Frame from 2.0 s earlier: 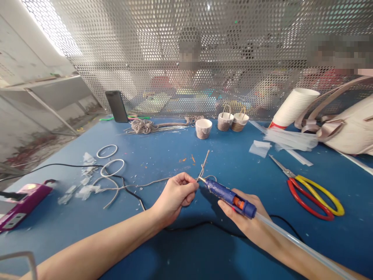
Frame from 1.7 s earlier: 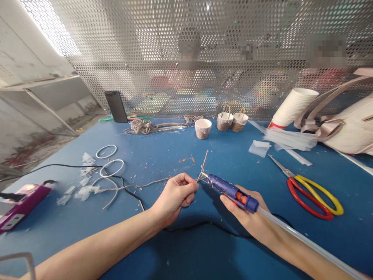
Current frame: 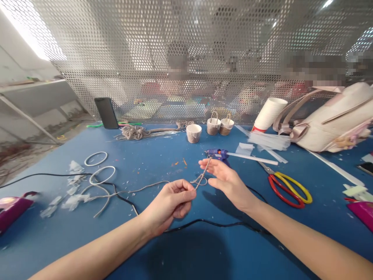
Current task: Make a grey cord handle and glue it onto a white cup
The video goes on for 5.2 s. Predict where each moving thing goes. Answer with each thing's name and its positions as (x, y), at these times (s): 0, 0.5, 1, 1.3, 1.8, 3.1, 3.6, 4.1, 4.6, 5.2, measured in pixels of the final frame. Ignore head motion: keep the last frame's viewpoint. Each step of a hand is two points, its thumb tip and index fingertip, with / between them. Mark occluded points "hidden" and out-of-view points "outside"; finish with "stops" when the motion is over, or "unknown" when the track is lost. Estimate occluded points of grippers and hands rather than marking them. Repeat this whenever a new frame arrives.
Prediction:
grey cord: (197, 186) (195, 185) (196, 188) (194, 182) (200, 194) (196, 189) (192, 179) (190, 179) (189, 179) (186, 187)
left hand: (199, 190)/(191, 194) (195, 191)/(192, 192) (196, 192)/(193, 194) (193, 190)/(192, 192) (196, 201)/(194, 204) (195, 194)/(196, 197) (191, 184)/(189, 189) (189, 184)/(185, 190) (178, 182)/(184, 185) (180, 191)/(186, 195)
right hand: (208, 182)/(204, 166) (197, 178)/(195, 178) (194, 183)/(193, 185) (201, 177)/(199, 177) (204, 185)/(202, 185) (198, 183)/(199, 183) (196, 178)/(198, 179) (194, 179)/(194, 183) (203, 179)/(204, 187) (192, 188)/(190, 192)

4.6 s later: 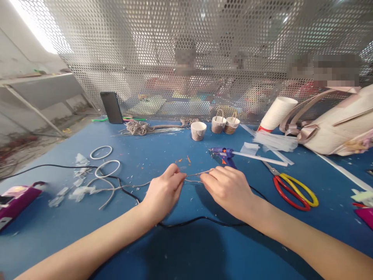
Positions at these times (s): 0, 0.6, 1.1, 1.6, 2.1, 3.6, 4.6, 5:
grey cord: (193, 177) (190, 184) (187, 177) (190, 179) (187, 179) (185, 175) (182, 170) (183, 169)
left hand: (182, 179)/(188, 182) (185, 188)/(190, 192) (179, 177)/(181, 182) (180, 180)/(184, 185) (180, 178)/(182, 182) (181, 177)/(183, 184) (182, 172)/(179, 176) (183, 174)/(181, 178)
right hand: (208, 177)/(207, 185) (196, 185)/(194, 189) (195, 181)/(191, 187) (192, 176)/(192, 180) (194, 179)/(190, 185) (185, 181)/(184, 186) (184, 183)/(187, 189) (189, 165)/(188, 165)

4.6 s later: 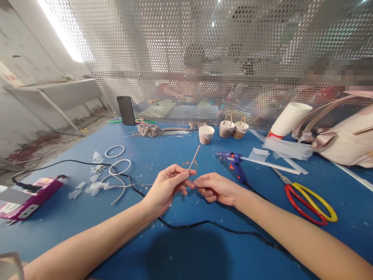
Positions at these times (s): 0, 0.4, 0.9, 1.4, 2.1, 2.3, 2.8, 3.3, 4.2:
blue hot glue gun: (234, 159) (234, 159) (234, 159) (234, 159) (236, 159) (235, 177) (227, 197) (225, 199) (224, 199)
grey cord: (190, 171) (191, 171) (193, 177) (194, 176) (192, 174) (190, 174) (194, 178) stops
left hand: (191, 173)/(187, 177) (191, 175)/(188, 179) (197, 183)/(191, 180) (190, 181)/(193, 183) (191, 177)/(194, 178) (192, 177)/(193, 178) (195, 181)/(198, 183) (194, 182)/(196, 188) (196, 184)/(196, 190)
right hand: (192, 184)/(195, 191) (197, 167)/(196, 167) (202, 163)/(203, 169) (209, 165)/(204, 170) (229, 165)/(227, 168) (225, 186)/(222, 190) (219, 203)/(219, 209) (220, 205)/(220, 211) (218, 204)/(223, 216)

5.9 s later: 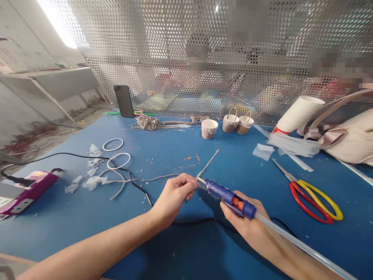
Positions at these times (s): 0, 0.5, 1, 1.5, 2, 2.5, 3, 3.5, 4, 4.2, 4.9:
blue hot glue gun: (232, 199) (245, 178) (240, 166) stops
grey cord: (197, 177) (192, 174) (191, 176) (203, 191) (201, 186) (201, 183) (198, 185) (193, 195) (186, 186) (181, 178) (163, 181)
left hand: (199, 183)/(198, 188) (194, 177)/(194, 182) (192, 180)/(194, 183) (199, 198)/(203, 202) (195, 192)/(198, 195) (195, 184)/(196, 191) (193, 190)/(197, 199) (186, 196)/(190, 202) (166, 193)/(162, 199) (158, 182)/(157, 191) (154, 182)/(159, 189)
right hand: (223, 201)/(230, 213) (233, 182)/(233, 190) (246, 183)/(256, 187) (206, 190)/(204, 189) (212, 188)/(212, 188) (210, 191)/(204, 193) (215, 194)/(209, 200) (197, 192)/(196, 198) (200, 187)/(193, 190) (194, 181)/(189, 183) (168, 180)/(164, 185)

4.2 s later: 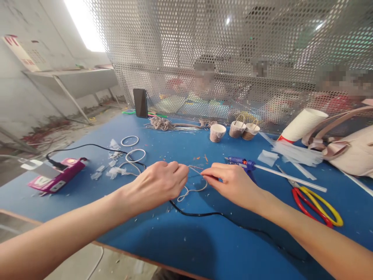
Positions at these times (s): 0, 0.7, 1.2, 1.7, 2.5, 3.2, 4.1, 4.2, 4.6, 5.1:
grey cord: (195, 172) (182, 171) (186, 171) (183, 175) (184, 178) (183, 178) (179, 177) stops
left hand: (177, 173)/(175, 181) (176, 170)/(179, 177) (178, 175)/(177, 181) (179, 176)/(182, 180) (177, 180)/(181, 183) (176, 181)/(176, 187) (174, 177)/(175, 182) (174, 181)/(177, 185) (177, 175)/(179, 181) (174, 176)/(173, 181)
right hand: (207, 175)/(201, 178) (185, 172)/(181, 176) (192, 165)/(188, 170) (185, 173)/(182, 175) (188, 172)/(185, 176) (186, 173)/(184, 180) (184, 174)/(177, 178) (185, 174)/(180, 180) (178, 180)/(178, 180) (180, 175)/(174, 179)

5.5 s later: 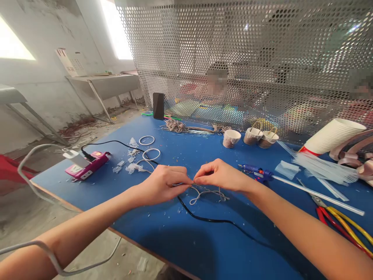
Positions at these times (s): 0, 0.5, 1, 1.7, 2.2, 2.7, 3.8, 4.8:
blue hot glue gun: (261, 174) (261, 174) (261, 174) (261, 174) (261, 174) (261, 174) (260, 173) (254, 196)
grey cord: (194, 185) (193, 168) (197, 164) (207, 168) (209, 174) (207, 174) (213, 169) (219, 176)
left hand: (189, 184)/(192, 190) (193, 169)/(194, 172) (196, 166)/(195, 172) (209, 172)/(206, 177) (210, 182)/(209, 186) (210, 179)/(207, 184) (218, 172)/(216, 175) (222, 180)/(220, 186)
right hand: (194, 183)/(193, 185) (193, 176)/(193, 182) (205, 166)/(203, 164) (217, 156)/(218, 162) (217, 157)/(216, 161) (208, 168)/(207, 171) (255, 181)/(252, 184) (241, 197)/(248, 208)

